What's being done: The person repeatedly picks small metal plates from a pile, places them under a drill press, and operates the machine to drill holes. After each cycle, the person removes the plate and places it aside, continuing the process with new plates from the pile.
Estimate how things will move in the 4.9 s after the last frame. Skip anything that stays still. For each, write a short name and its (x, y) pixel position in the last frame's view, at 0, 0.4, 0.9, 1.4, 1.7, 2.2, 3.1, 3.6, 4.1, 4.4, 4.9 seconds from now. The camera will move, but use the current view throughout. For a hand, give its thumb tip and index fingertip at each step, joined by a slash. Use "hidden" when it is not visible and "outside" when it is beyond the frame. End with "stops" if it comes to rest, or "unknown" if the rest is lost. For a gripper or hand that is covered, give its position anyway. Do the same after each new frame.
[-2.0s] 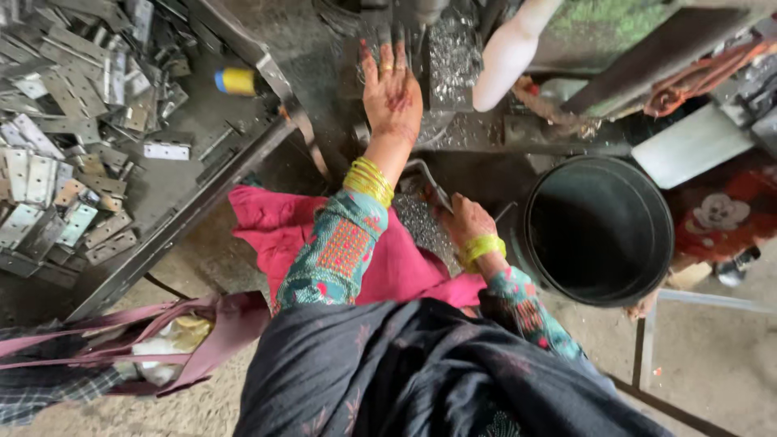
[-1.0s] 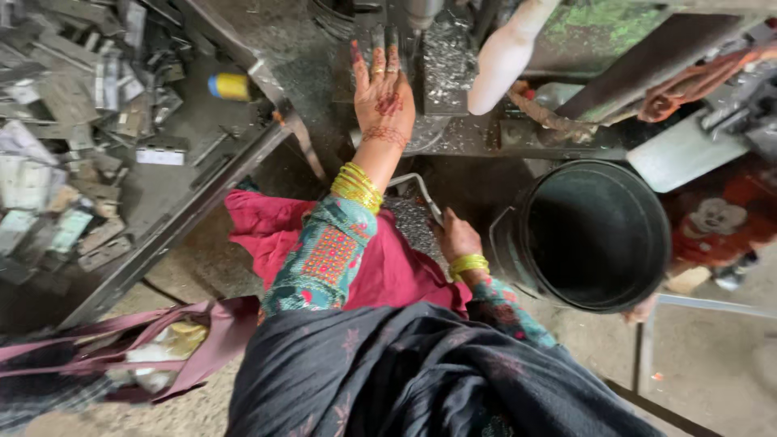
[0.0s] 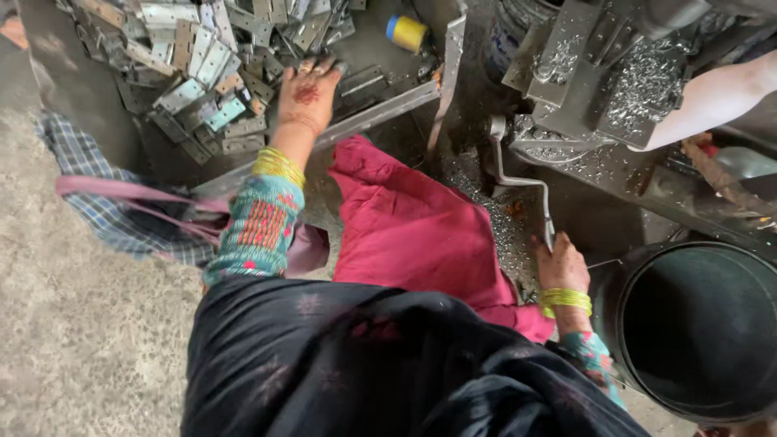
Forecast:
bent metal lever handle: (539, 185) (542, 178) (542, 177) (545, 183) (546, 199) (546, 190) (549, 189) (538, 195) (543, 185) (562, 173) (563, 179)
small metal hinge plate: hidden (326, 105) (321, 103) (377, 77) (579, 103) (580, 67) (591, 42) (587, 39) (595, 26) (575, 82) (601, 76)
left hand: (334, 80)/(341, 67) (322, 103)/(316, 62) (320, 107)/(314, 70) (376, 84)/(378, 65) (571, 135)/(587, 107) (534, 75)/(533, 63) (571, 87)/(574, 72) (574, 82)/(578, 68) (579, 67)/(586, 47) (571, 117)/(575, 85) (586, 117)/(606, 81)
right hand: (539, 240)/(554, 244) (545, 231)/(563, 238) (545, 229)/(564, 233) (539, 233)/(559, 236) (540, 236)/(558, 234) (541, 234)/(561, 236) (545, 231)/(564, 236) (532, 241)/(551, 240) (538, 241)/(574, 216) (580, 195)/(608, 183) (582, 202)/(604, 186)

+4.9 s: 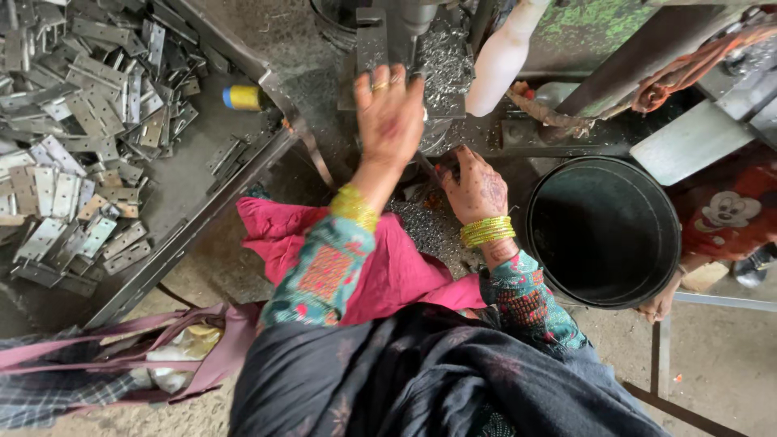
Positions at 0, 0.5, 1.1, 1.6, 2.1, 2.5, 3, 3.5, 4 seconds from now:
bent metal lever handle: (425, 163) (423, 163) (427, 175) (427, 176) (426, 186) (427, 185) (426, 174) (423, 169) (440, 143)
small metal hinge plate: (410, 75) (402, 82) (398, 72) (395, 46) (398, 47) (394, 35) hidden hidden hidden
small metal hinge plate: hidden hidden hidden hidden hidden hidden hidden (227, 138) (325, 185)
left hand: (416, 109)/(414, 77) (359, 94)/(360, 77) (367, 79)/(367, 54) (364, 57)/(358, 26) (409, 82)/(418, 67) (394, 61)/(387, 34) (284, 145)/(271, 125) (218, 131)/(223, 132) (301, 193)/(290, 157)
right hand: (447, 174)/(457, 155) (442, 182)/(457, 162) (443, 213)/(459, 208) (441, 219)/(458, 214) (441, 225)/(452, 217) (441, 223)/(454, 219) (442, 218)/(458, 218) (442, 219)/(465, 205) (331, 202)/(329, 185)

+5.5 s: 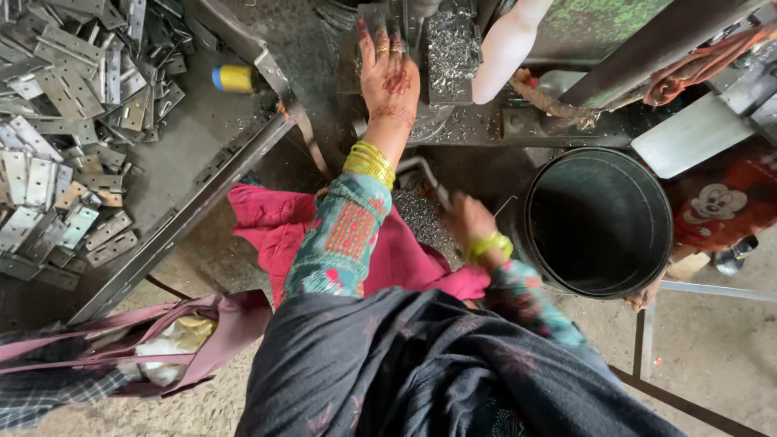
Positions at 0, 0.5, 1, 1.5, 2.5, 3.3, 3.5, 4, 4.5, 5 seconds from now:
bent metal lever handle: (425, 169) (425, 172) (425, 172) (426, 151) (424, 170) (424, 171) (424, 159) (423, 162) (418, 162) (444, 140)
small metal hinge plate: (399, 24) (399, 17) (400, 18) (401, 100) (399, 54) (397, 36) (395, 21) hidden hidden hidden
small metal hinge plate: hidden hidden hidden hidden hidden hidden hidden hidden (212, 148) (340, 178)
left hand: (362, 41)/(360, 14) (401, 56)/(400, 40) (398, 48)/(394, 19) (416, 129)/(417, 103) (392, 81)/(395, 57) (407, 57)/(417, 44) (403, 57)/(399, 42) (291, 140)/(286, 117) (215, 155)/(206, 133) (338, 178)/(334, 163)
right hand: (439, 209)/(455, 197) (440, 213)/(454, 205) (431, 215)/(446, 208) (451, 163)/(468, 138) (438, 211)/(453, 208) (439, 218)/(452, 201) (442, 207)/(457, 200) (443, 210)/(455, 201) (437, 207)/(455, 196) (352, 194)/(348, 172)

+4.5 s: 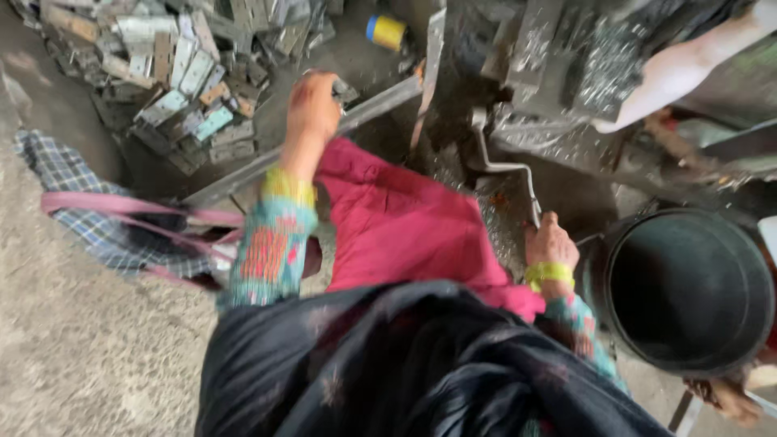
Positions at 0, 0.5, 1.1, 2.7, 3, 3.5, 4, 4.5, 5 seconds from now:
bent metal lever handle: (524, 168) (576, 153) (542, 169) (525, 181) (530, 173) (523, 180) (524, 182) (557, 156) (557, 161)
small metal hinge plate: (339, 92) (452, 157) (541, 97) (567, 29) (563, 34) (569, 28) (569, 18) (548, 73) (561, 71)
left hand: (339, 99)/(338, 76) (449, 157)/(451, 141) (538, 106)/(541, 85) (549, 57)/(554, 34) (548, 72)/(544, 49) (547, 70)/(546, 51) (552, 51)/(554, 32) (540, 108)/(544, 71) (549, 111)/(564, 84)
right hand: (526, 219)/(548, 214) (460, 177)/(462, 154) (552, 207)/(563, 198) (522, 222)/(538, 223) (524, 222)/(539, 220) (519, 226)/(536, 221) (519, 225)/(533, 222) (563, 178)/(585, 163) (569, 176)/(592, 162)

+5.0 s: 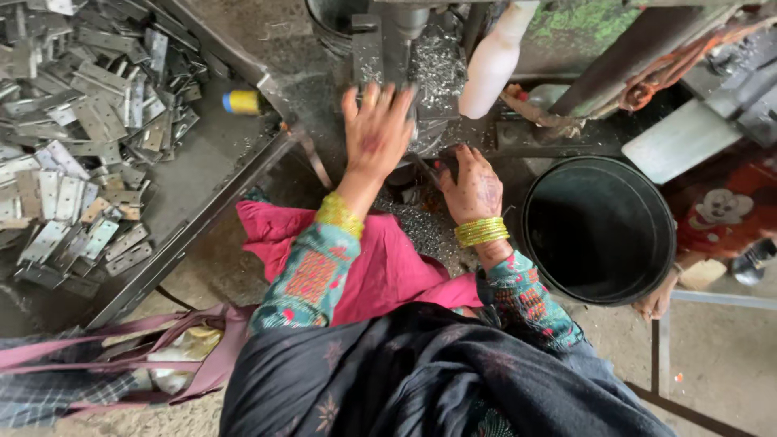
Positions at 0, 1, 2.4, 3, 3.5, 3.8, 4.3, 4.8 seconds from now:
bent metal lever handle: (420, 164) (421, 187) (398, 148) (398, 148) (415, 159) (424, 165) (419, 185) (420, 182)
small metal hinge plate: hidden hidden (248, 147) (297, 170) (402, 111) (398, 110) (396, 79) (393, 58)
left hand: (405, 123)/(406, 97) (392, 97)/(393, 77) (252, 155)/(240, 128) (288, 185)/(280, 178) (382, 126)/(373, 101) (399, 118)/(391, 100) (391, 94)/(386, 82) (393, 92)/(394, 98)
right hand: (443, 171)/(457, 152) (436, 227)/(449, 223) (434, 120)/(441, 106) (313, 202)/(312, 171) (413, 147)/(426, 110) (450, 185)/(456, 180) (434, 224)/(451, 214) (437, 224)/(451, 216)

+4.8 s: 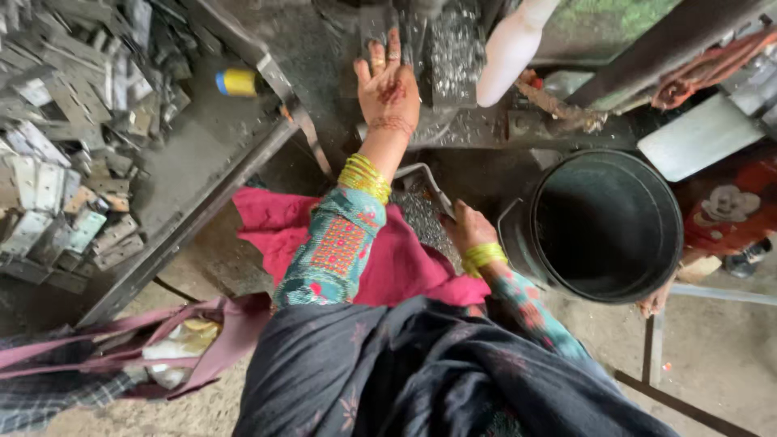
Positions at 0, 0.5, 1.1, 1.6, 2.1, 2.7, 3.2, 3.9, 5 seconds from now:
bent metal lever handle: (429, 174) (431, 163) (437, 163) (430, 170) (429, 178) (431, 178) (426, 152) (426, 152) (439, 159)
small metal hinge plate: (402, 36) (401, 34) (411, 69) (408, 59) (406, 36) (399, 37) hidden hidden hidden
small metal hinge plate: hidden hidden hidden hidden hidden hidden hidden (339, 172) (407, 54)
left hand: (401, 74)/(401, 80) (404, 85)/(401, 63) (422, 95)/(410, 100) (403, 83)/(390, 75) (368, 58)/(359, 35) (408, 72)/(405, 48) (160, 217)/(122, 235) (332, 171)/(336, 159) (411, 91)/(405, 70)
right hand: (442, 216)/(457, 207) (450, 199)/(465, 177) (448, 177)/(462, 152) (444, 211)/(458, 195) (442, 218)/(458, 207) (442, 219)/(455, 205) (465, 137)/(475, 125) (369, 202)/(373, 167) (455, 197)/(473, 189)

